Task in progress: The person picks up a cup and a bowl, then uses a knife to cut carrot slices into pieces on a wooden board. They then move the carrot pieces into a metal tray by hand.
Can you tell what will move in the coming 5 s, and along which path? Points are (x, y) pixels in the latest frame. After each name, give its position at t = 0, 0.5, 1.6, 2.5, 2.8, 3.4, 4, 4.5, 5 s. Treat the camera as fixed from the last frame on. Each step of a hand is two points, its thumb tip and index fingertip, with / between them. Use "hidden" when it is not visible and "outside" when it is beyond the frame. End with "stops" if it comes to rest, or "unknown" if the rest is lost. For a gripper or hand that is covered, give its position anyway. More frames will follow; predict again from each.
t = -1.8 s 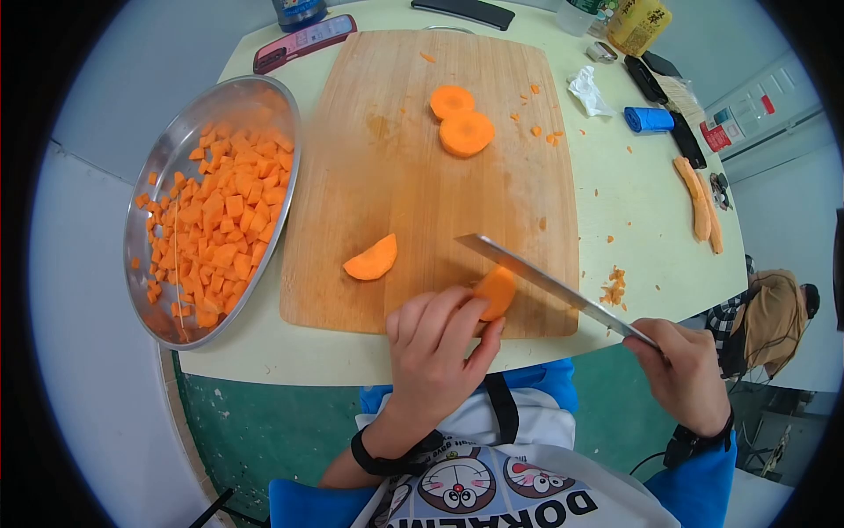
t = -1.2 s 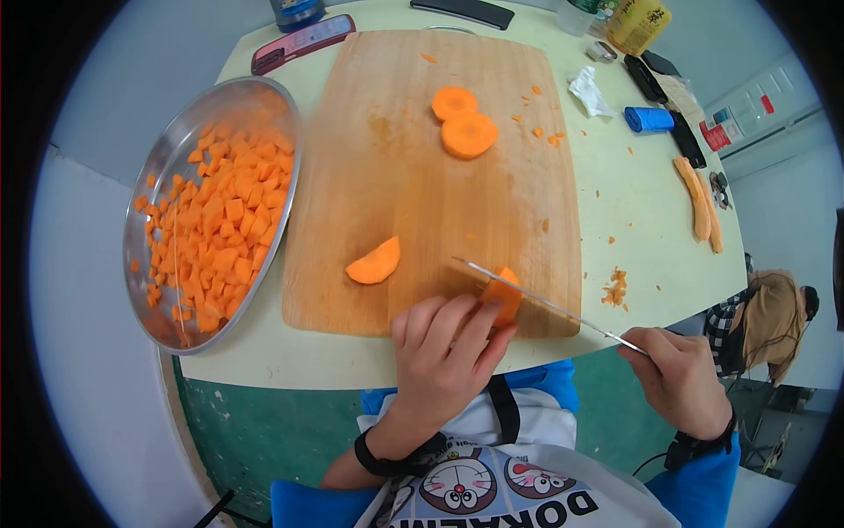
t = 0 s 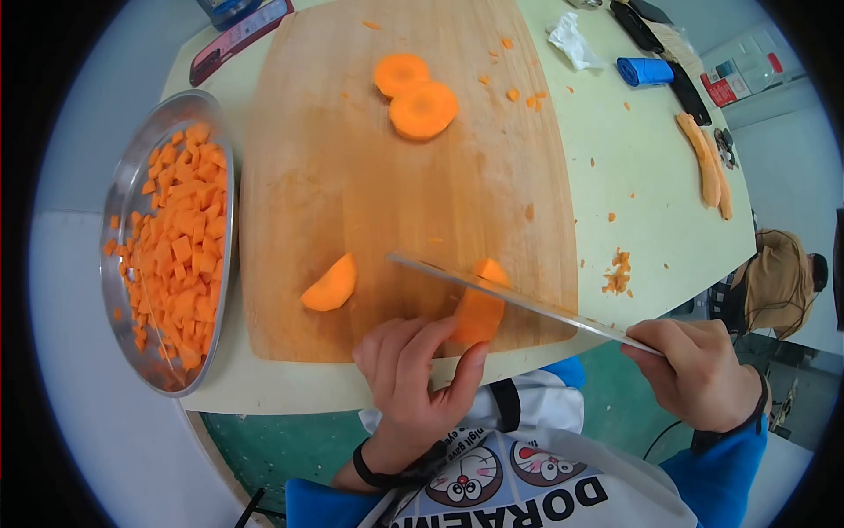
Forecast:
steel cleaver: (525, 302) (514, 326) (496, 347) (486, 315) (533, 304) (519, 331) (520, 327) (502, 311) (548, 292)
half-round carrot slice: (481, 305) (481, 305) (480, 307) (477, 310) (482, 312) (477, 315) stops
left hand: (477, 338)/(457, 322) (468, 340)/(462, 330) (460, 351)/(453, 338) (470, 334)/(463, 334) (467, 341)/(459, 342) (459, 340)/(458, 345) (458, 338)/(456, 345) (461, 338)/(458, 344) (452, 349)/(448, 353)
right hand: (630, 361)/(639, 342) (626, 378)/(636, 363) (623, 383)/(627, 369) (611, 372)/(621, 362) (617, 375)/(637, 368) (608, 397)/(631, 393) (604, 396)/(626, 391) (590, 386)/(614, 380) (629, 400)/(646, 390)

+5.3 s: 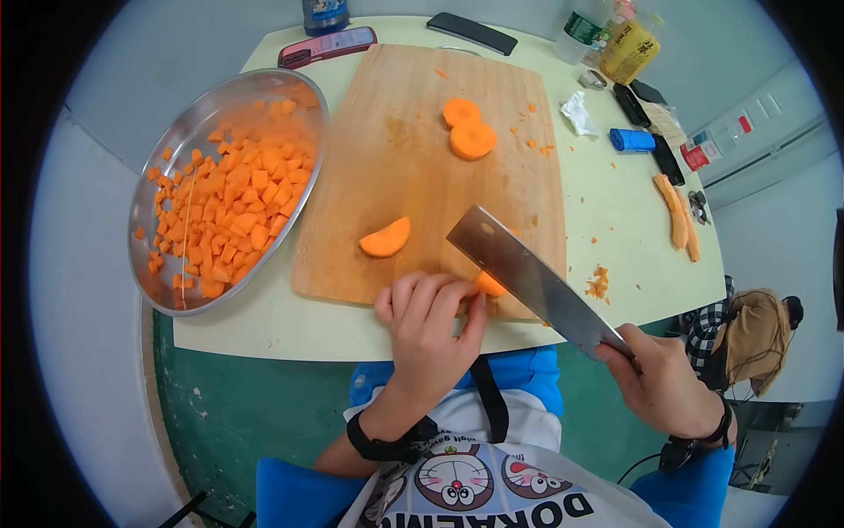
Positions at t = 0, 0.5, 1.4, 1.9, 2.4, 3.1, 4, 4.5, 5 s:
steel cleaver: (534, 281) (539, 276) (530, 288) (520, 292) (518, 288) (610, 253) (652, 248) (633, 248) (613, 250)
half-round carrot slice: (491, 281) (492, 278) (489, 279) (493, 268) (498, 272) (501, 271) (514, 258) (473, 211) (356, 189)
left hand: (474, 296)/(470, 291) (474, 296)/(472, 288) (472, 293)/(469, 283) (473, 299)/(472, 291) (479, 292)/(475, 295) (481, 297)/(475, 290) (513, 284)/(522, 239) (454, 189)/(489, 191) (309, 161)/(359, 161)
right hand: (602, 360)/(615, 352) (603, 356)/(615, 345) (594, 356)/(610, 349) (586, 355)/(611, 350) (597, 364)/(604, 350) (645, 331)/(647, 337) (655, 321)/(652, 332) (640, 319)/(635, 324) (624, 316)/(617, 325)

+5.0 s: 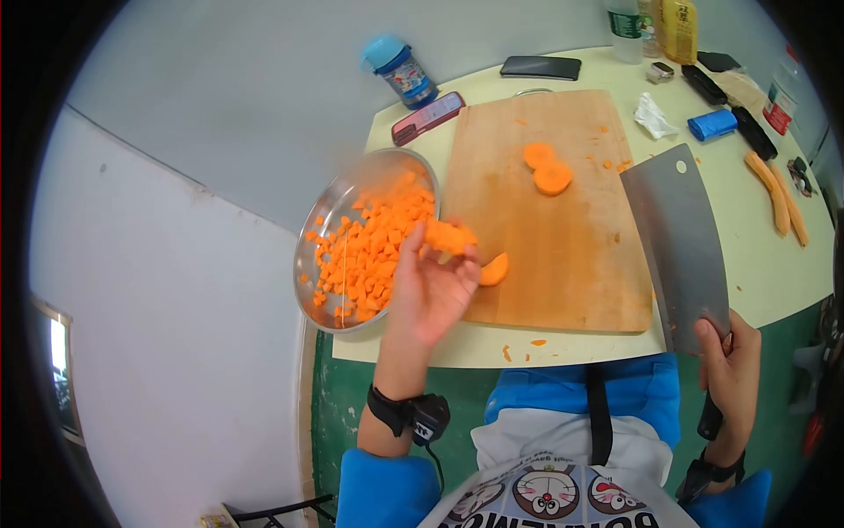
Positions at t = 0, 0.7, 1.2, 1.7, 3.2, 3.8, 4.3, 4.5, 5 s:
steel cleaver: (683, 251) (665, 253) (629, 250) (570, 280) (568, 285) (571, 294) (567, 317) (562, 323) (560, 321)
half-round carrot slice: (494, 271) (494, 271) (538, 284) stops
left hand: (412, 225)/(449, 218) (441, 250)/(430, 235) (539, 303)/(527, 278) (530, 305)/(524, 291) (530, 310)/(524, 290) (524, 314)/(515, 294) (523, 318)/(516, 300) stops
right hand: (700, 320)/(699, 331) (688, 322)/(689, 334) (672, 327)/(682, 329) (639, 321)/(662, 321) (638, 323)/(653, 310) (633, 336)/(646, 325) (640, 353)/(646, 342) (647, 355)/(650, 343) (642, 355)/(646, 337)

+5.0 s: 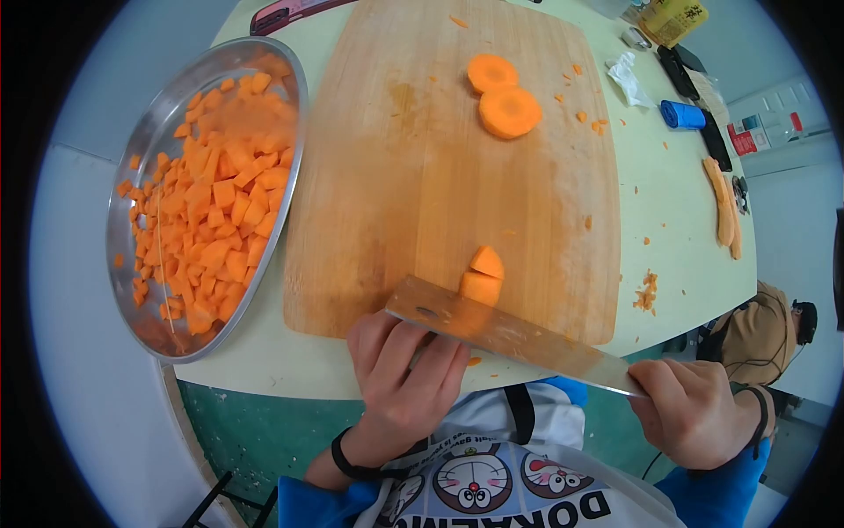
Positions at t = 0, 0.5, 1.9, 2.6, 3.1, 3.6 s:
steel cleaver: (512, 337) (518, 335) (638, 227) (660, 248) (650, 249) (637, 263)
half-round carrot slice: (480, 282) (481, 282) (485, 288) (438, 231) (389, 275) (428, 283)
left hand: (454, 342)/(454, 324) (459, 335)/(456, 322) (485, 319)/(451, 279) (413, 195)/(462, 213) (454, 253)/(433, 267) (448, 295)/(418, 275)
right hand: (630, 396)/(648, 386) (625, 404)/(644, 393) (682, 363)/(688, 361) (670, 345)/(669, 348) (662, 346)/(660, 348) (645, 356)/(636, 361)

